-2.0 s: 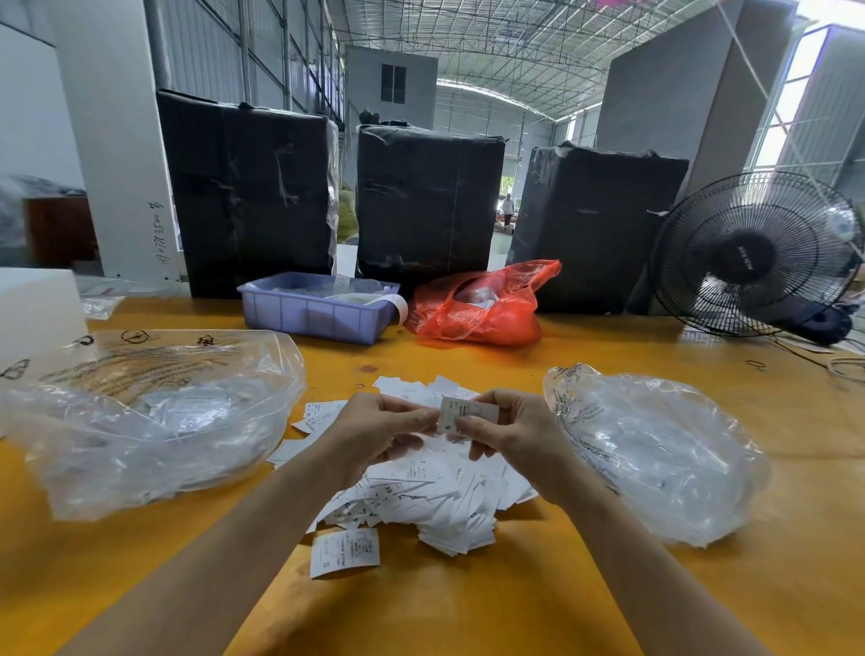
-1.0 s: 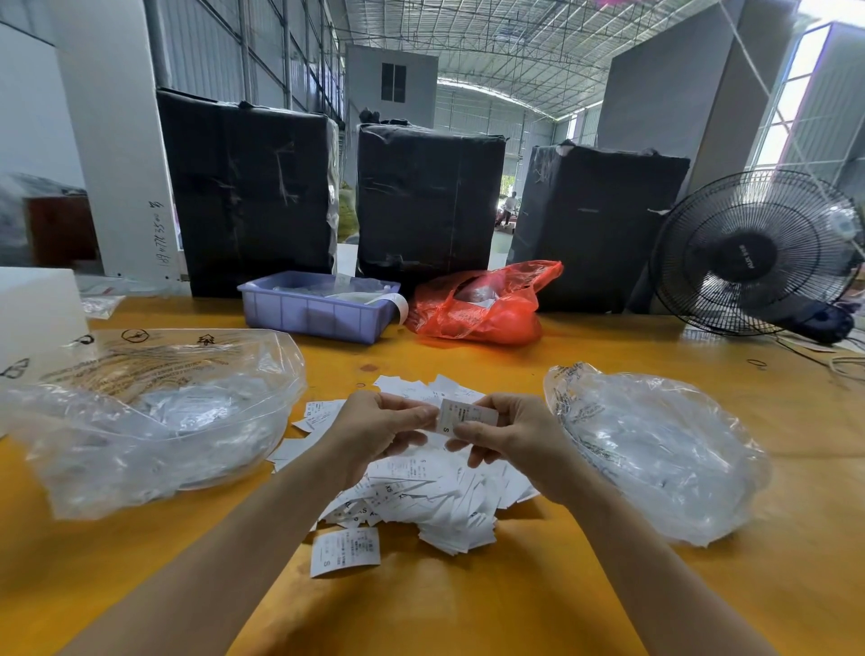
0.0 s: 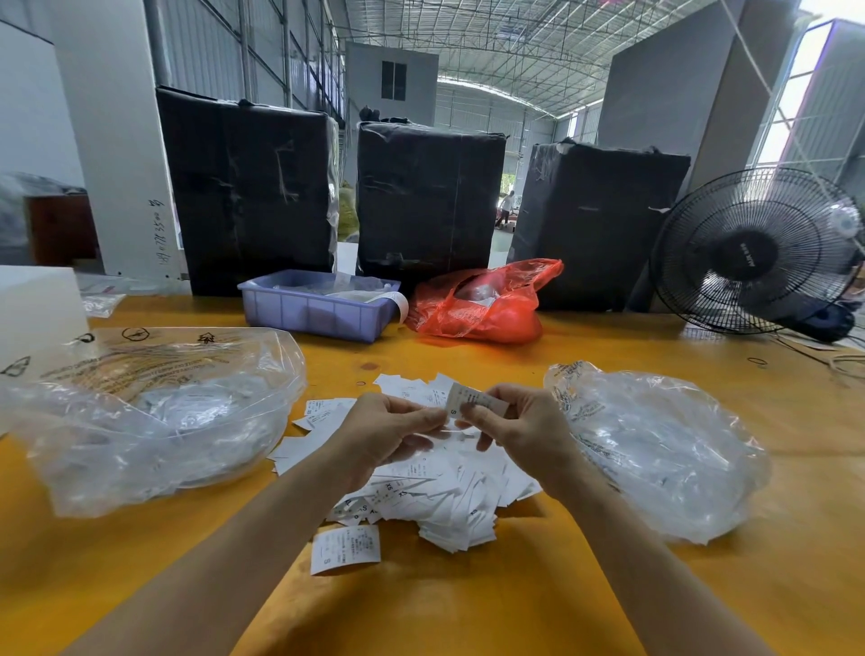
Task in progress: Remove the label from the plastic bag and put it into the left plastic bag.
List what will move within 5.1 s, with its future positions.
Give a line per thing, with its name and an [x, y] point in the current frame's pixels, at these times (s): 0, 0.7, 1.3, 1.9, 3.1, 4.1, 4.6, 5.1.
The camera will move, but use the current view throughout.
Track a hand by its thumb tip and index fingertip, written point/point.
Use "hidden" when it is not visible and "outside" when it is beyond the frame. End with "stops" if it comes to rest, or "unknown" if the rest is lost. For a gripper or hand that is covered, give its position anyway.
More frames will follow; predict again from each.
white printed label: [476, 403] [469, 419] [463, 436] [482, 403] [456, 426] [436, 450] [431, 453] [441, 449]
small clear plastic bag: [445, 425] [441, 421] [446, 436] [449, 426] [451, 428] [437, 448] [433, 451] [442, 446]
left hand: [446, 412]/[447, 421] [441, 406]/[443, 412] [447, 422]/[445, 427] [448, 418]/[451, 421] [451, 430]/[448, 428] [450, 417]/[445, 415] [447, 419]/[447, 419] [444, 421]/[436, 435]
right hand: [466, 411]/[467, 414] [458, 425]/[461, 430] [447, 444]/[455, 441] [465, 410]/[475, 404] [459, 422]/[453, 393] [444, 421]/[450, 412] [450, 421]/[454, 421] [464, 412]/[464, 410]

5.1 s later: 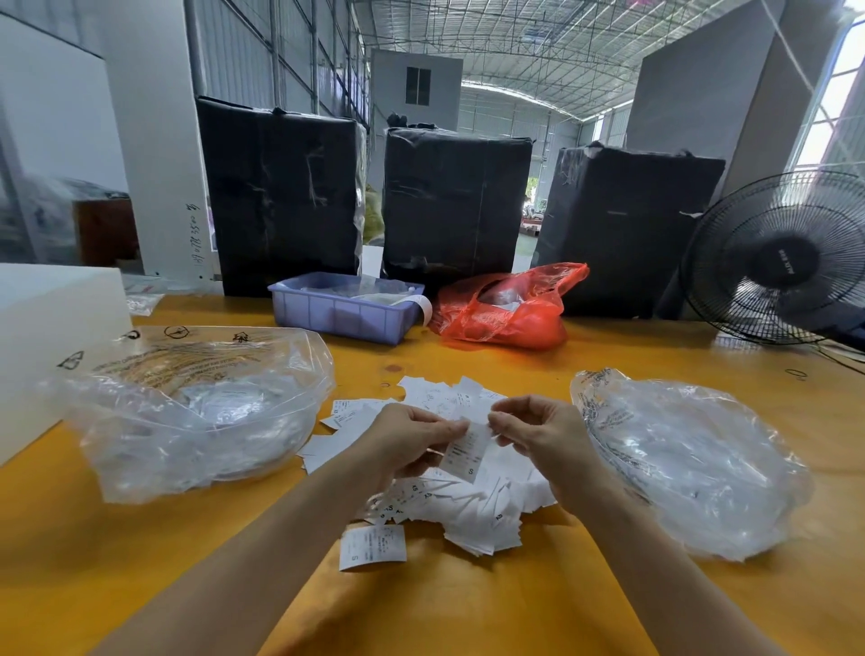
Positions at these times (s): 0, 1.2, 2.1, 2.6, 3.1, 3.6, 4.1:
small clear plastic bag: hidden hidden hidden [478, 413] [470, 411] [464, 430] [470, 428]
left hand: [470, 424]/[461, 438] [258, 355]/[244, 359] [455, 437]/[455, 432] [482, 371]/[496, 426] [470, 402]/[458, 419] [467, 438]/[465, 437] [473, 409]/[475, 412]
right hand: [490, 417]/[490, 414] [625, 451]/[622, 458] [661, 401]/[663, 434] [490, 389]/[492, 407] [459, 425]/[463, 408] [461, 414]/[464, 413] [467, 410]/[468, 425]

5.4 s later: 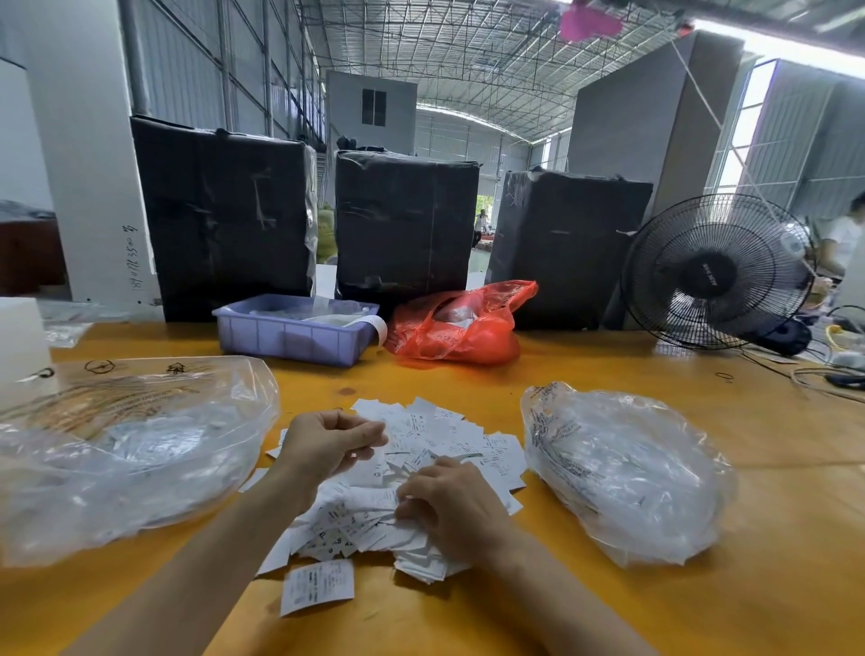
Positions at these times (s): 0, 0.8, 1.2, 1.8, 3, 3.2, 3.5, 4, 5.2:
small clear plastic bag: [388, 438] [396, 446] [407, 443] [418, 451] [412, 457] [417, 468] [417, 442] [401, 470] [348, 420]
white printed label: hidden hidden [458, 440] [428, 415] [421, 454] [424, 472] [419, 440] [399, 471] [348, 423]
left hand: [385, 425]/[376, 431] [388, 431]/[384, 437] [402, 428]/[401, 437] [416, 434]/[413, 437] [408, 448]/[407, 458] [413, 452]/[410, 463] [415, 437]/[412, 449] [418, 433]/[419, 442] [336, 402]/[334, 405]
right hand: [394, 496]/[396, 490] [439, 490]/[419, 489] [456, 440]/[455, 439] [422, 432]/[423, 438] [425, 441]/[423, 446] [418, 462]/[415, 460] [427, 443]/[441, 415] [393, 471]/[400, 420] [442, 448]/[435, 450]

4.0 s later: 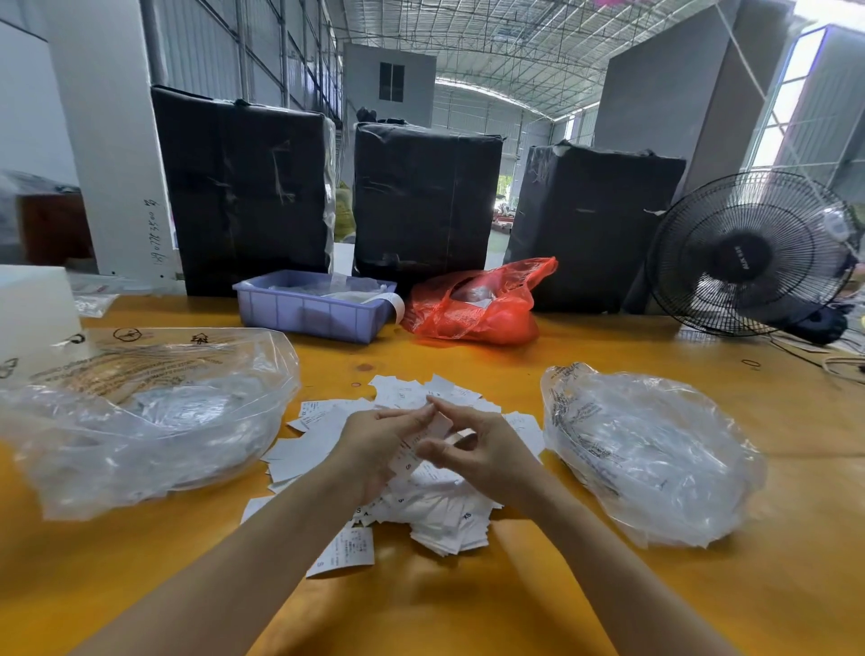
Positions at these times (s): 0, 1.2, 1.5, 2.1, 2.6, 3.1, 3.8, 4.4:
small clear plastic bag: [420, 444] [368, 394] hidden hidden hidden hidden hidden hidden
white printed label: [419, 445] [368, 396] hidden hidden hidden hidden hidden hidden
small clear plastic bag: hidden hidden hidden hidden [472, 410] [432, 424] [400, 407] [417, 425]
left hand: [439, 408]/[439, 417] [357, 376]/[355, 379] [137, 354]/[126, 340] [320, 365]/[313, 350] [465, 404]/[460, 408] [422, 417]/[416, 420] [396, 400]/[386, 405] [416, 415]/[409, 422]
right hand: [413, 444]/[420, 395] [462, 424]/[454, 426] [563, 376]/[553, 375] [626, 419]/[625, 424] [490, 401]/[486, 412] [450, 417]/[445, 421] [402, 497]/[406, 443] [461, 434]/[460, 433]

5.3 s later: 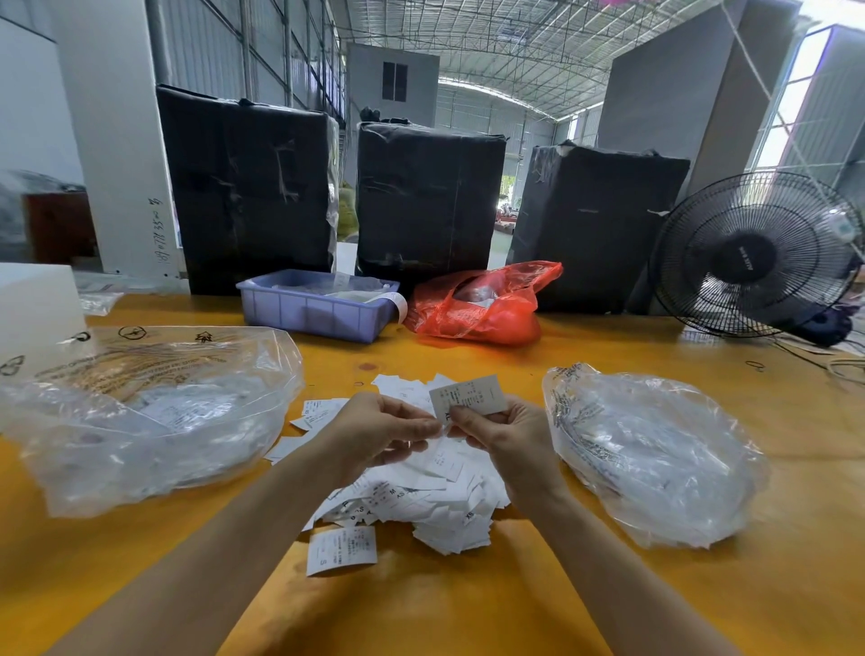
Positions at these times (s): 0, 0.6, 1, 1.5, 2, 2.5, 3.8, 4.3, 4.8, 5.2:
small clear plastic bag: [441, 429] [439, 439] [423, 441] [423, 440] [436, 427] [433, 421] [422, 440] [415, 433] [423, 449] [444, 439]
white printed label: [468, 399] [456, 430] [422, 442] [426, 439] [475, 394] [454, 410] [421, 441] [414, 436] [423, 450] [444, 441]
left hand: [441, 431]/[436, 430] [446, 432]/[440, 433] [439, 418]/[435, 419] [434, 403]/[428, 416] [433, 417]/[426, 413] [431, 408]/[429, 410] [432, 396]/[431, 409] [426, 393]/[423, 403] [436, 403]/[432, 416] [447, 433]/[439, 444]
right hand: [449, 410]/[451, 399] [435, 449]/[436, 440] [449, 420]/[431, 427] [443, 423]/[437, 422] [478, 396]/[486, 387] [458, 414]/[464, 407] [431, 418]/[435, 403] [435, 429]/[434, 414] [433, 440]/[432, 412] [462, 415]/[458, 409]

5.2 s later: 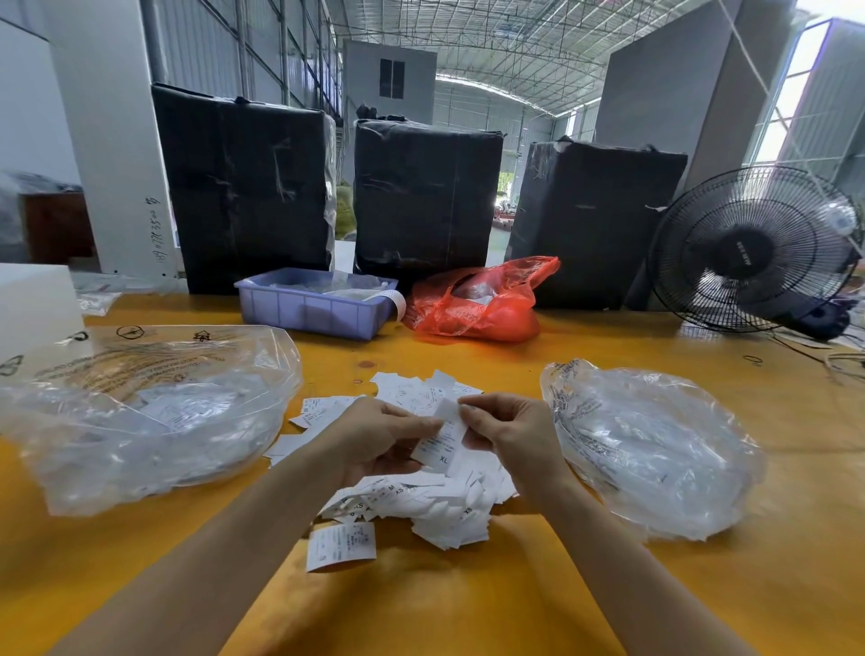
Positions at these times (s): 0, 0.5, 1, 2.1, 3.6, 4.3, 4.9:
small clear plastic bag: [442, 436] [213, 345] hidden hidden hidden hidden hidden
white printed label: [442, 437] [213, 346] hidden hidden hidden hidden hidden
small clear plastic bag: hidden hidden hidden hidden [443, 408] [401, 394] [425, 421]
white printed label: hidden hidden hidden hidden hidden [454, 452] [464, 396]
left hand: [445, 429]/[437, 440] [195, 336]/[184, 343] [215, 368]/[206, 361] [414, 411]/[419, 394] [440, 397]/[432, 404] [399, 379]/[395, 391] [422, 416]/[423, 410]
right hand: [460, 411]/[456, 406] [479, 397]/[473, 395] [603, 445]/[625, 450] [625, 409]/[639, 418] [451, 415]/[449, 418] [438, 455]/[442, 421] [469, 394]/[470, 381]

